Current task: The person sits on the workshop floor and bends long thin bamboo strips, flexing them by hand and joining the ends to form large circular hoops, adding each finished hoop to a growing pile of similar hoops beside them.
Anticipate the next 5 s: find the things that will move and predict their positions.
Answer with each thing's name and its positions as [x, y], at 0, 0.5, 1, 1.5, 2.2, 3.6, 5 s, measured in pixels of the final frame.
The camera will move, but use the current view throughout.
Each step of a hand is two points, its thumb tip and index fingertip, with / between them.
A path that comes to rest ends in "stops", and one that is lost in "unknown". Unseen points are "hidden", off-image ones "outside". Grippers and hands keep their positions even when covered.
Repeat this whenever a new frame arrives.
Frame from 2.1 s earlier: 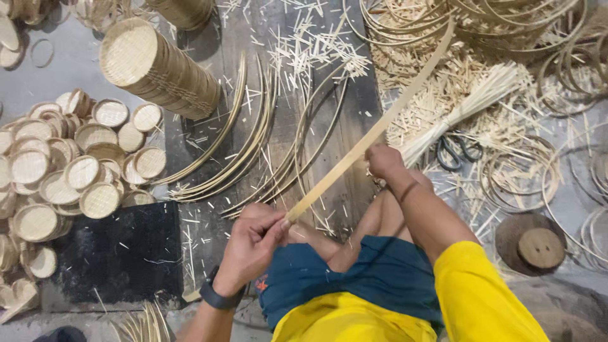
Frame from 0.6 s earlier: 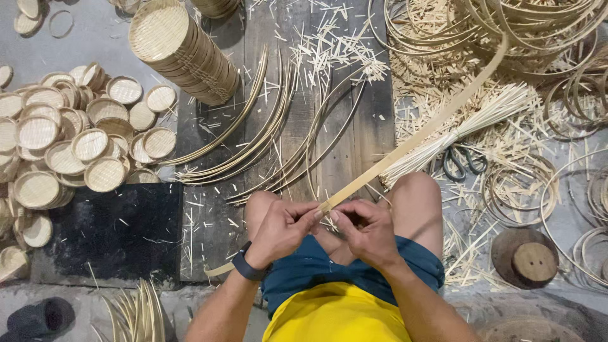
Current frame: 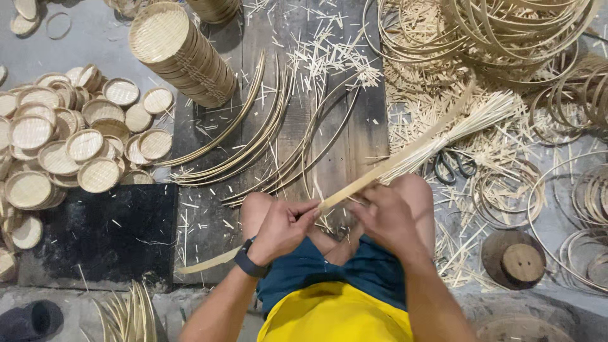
long flat bamboo strip: [328, 203] [332, 197] [349, 225] [332, 198] [348, 211] [325, 192] [334, 150]
thin pale bamboo binding strip: [355, 199] [318, 88] [359, 137] [275, 168] [310, 156] [273, 175] hidden
left hand: [319, 212]/[325, 201] [328, 201]/[329, 200] [344, 232]/[345, 237] [328, 205]/[333, 200] [336, 217]/[340, 216] [320, 200]/[327, 201] [328, 164]/[325, 150]
right hand: [345, 205]/[352, 198] [347, 202]/[342, 204] [329, 177]/[327, 191] [329, 199]/[331, 191] [315, 173]/[313, 187] [324, 199]/[320, 190] [354, 157]/[346, 159]

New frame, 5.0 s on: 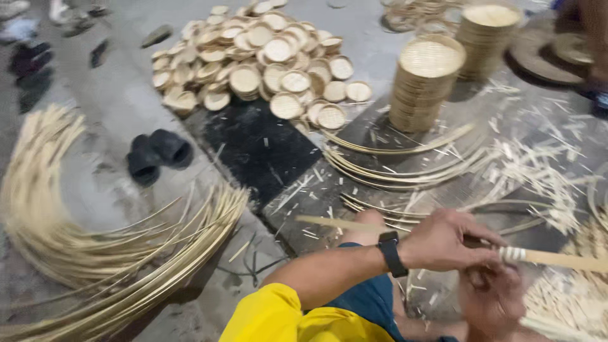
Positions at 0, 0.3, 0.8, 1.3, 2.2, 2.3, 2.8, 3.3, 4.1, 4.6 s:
long flat bamboo strip: [513, 255] [534, 164] [430, 198] [438, 252] [485, 291] [492, 294] [494, 298] [500, 307] [505, 325] [510, 338]
thin pale bamboo binding strip: hidden hidden hidden [524, 213] [502, 244] [482, 247] [473, 264] [491, 252] [527, 282] [519, 287]
left hand: [496, 259]/[501, 247] [549, 180]/[556, 138] [420, 186]/[424, 186] [431, 257]/[432, 253] [484, 291]/[482, 296] [489, 296]/[476, 299] [492, 297]/[469, 293] [497, 305]/[471, 304] [497, 319]/[467, 323] [502, 332]/[462, 330]
right hand: [510, 274]/[501, 269] [525, 240]/[511, 218] [441, 218]/[460, 206] [445, 247]/[449, 251] [493, 301]/[497, 304] [488, 302]/[495, 305] [477, 306]/[477, 309] [473, 315]/[476, 311] [506, 258]/[490, 271] [526, 263]/[514, 275]

